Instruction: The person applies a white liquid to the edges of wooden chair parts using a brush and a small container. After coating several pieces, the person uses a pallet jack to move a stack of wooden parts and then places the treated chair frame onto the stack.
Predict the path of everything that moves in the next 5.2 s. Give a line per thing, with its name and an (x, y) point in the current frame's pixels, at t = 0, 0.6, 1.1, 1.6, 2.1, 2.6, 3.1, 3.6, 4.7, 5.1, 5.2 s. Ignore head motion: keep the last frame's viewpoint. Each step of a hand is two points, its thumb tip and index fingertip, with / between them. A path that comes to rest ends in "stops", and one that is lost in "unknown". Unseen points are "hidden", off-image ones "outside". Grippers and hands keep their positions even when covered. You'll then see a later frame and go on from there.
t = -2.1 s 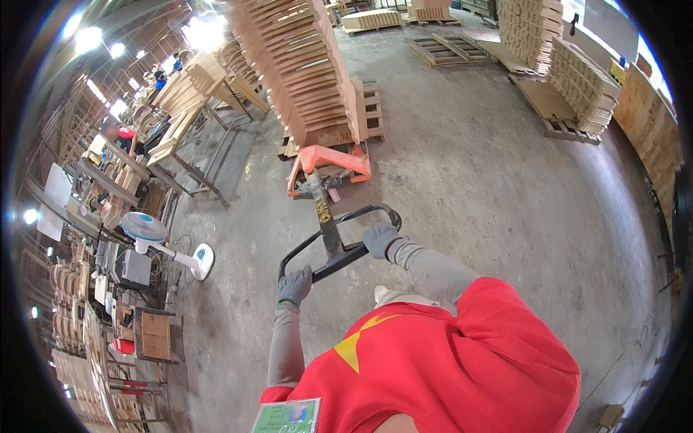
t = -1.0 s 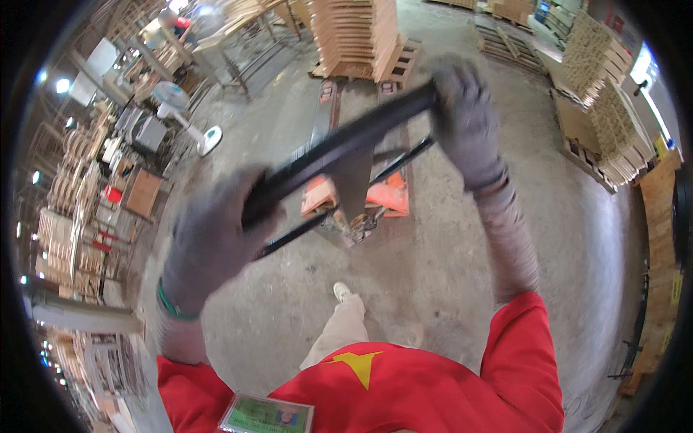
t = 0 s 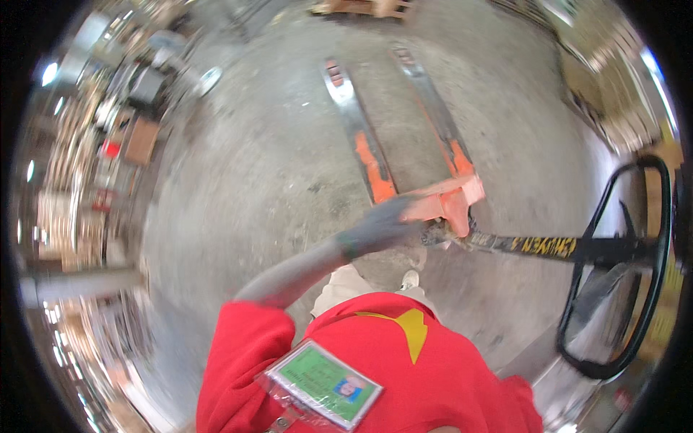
orange pallet jack: (439, 197) (488, 212) stops
left hand: (413, 229)/(420, 210) (234, 172)/(235, 166) (239, 117)/(242, 116) (209, 81)/(207, 88) outside unknown
right hand: (620, 264)/(621, 256) (378, 218)/(381, 222) (348, 104)/(353, 106) outside outside unknown

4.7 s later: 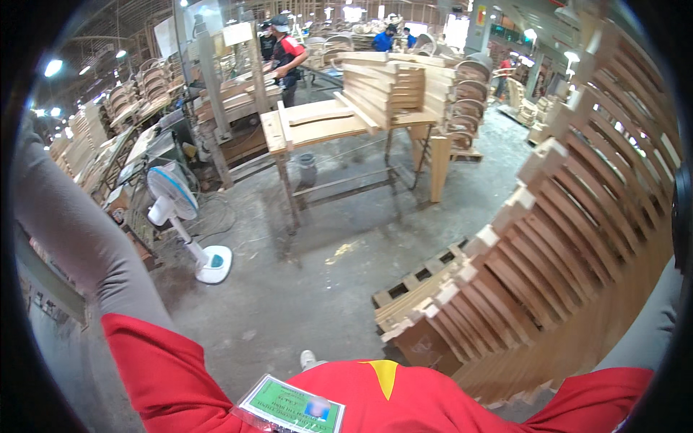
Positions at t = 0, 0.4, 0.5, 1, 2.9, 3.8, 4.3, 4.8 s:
H-shaped wooden chair frame: outside (111, 53) (234, 34) (282, 52) (336, 107) hidden hidden hidden

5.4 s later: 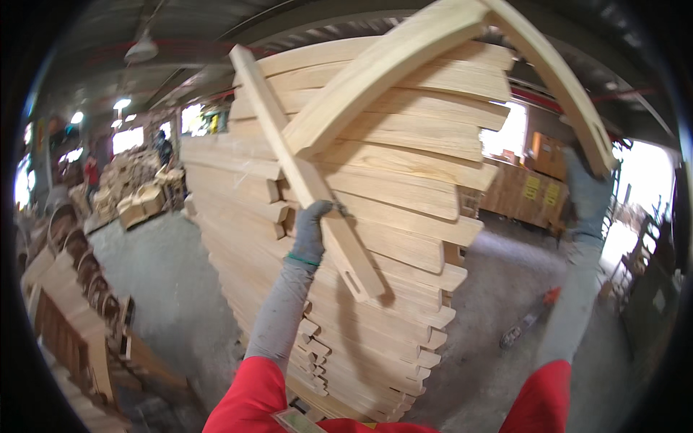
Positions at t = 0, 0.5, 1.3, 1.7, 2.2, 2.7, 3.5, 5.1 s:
H-shaped wooden chair frame: (384, 70) (183, 200) hidden hidden hidden hidden hidden hidden
left hand: (328, 204)/(337, 199) (196, 333)/(187, 305) unknown
right hand: (585, 152)/(598, 149) (343, 381)/(333, 357) unknown

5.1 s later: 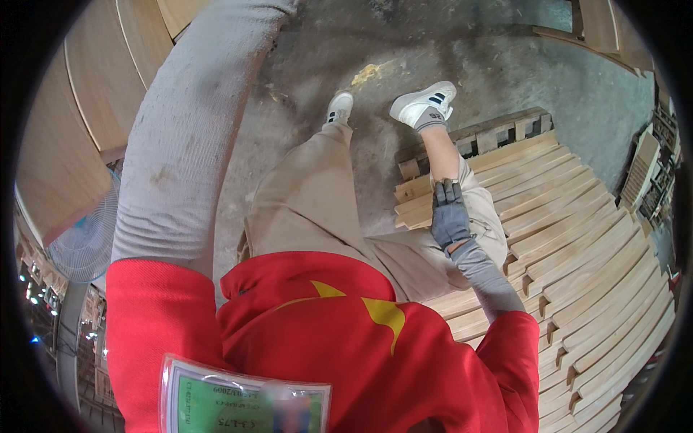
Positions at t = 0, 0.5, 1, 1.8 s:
right hand: (435, 209)/(437, 184) (425, 189)/(432, 187) (420, 192)/(426, 190) (481, 240)/(492, 230)

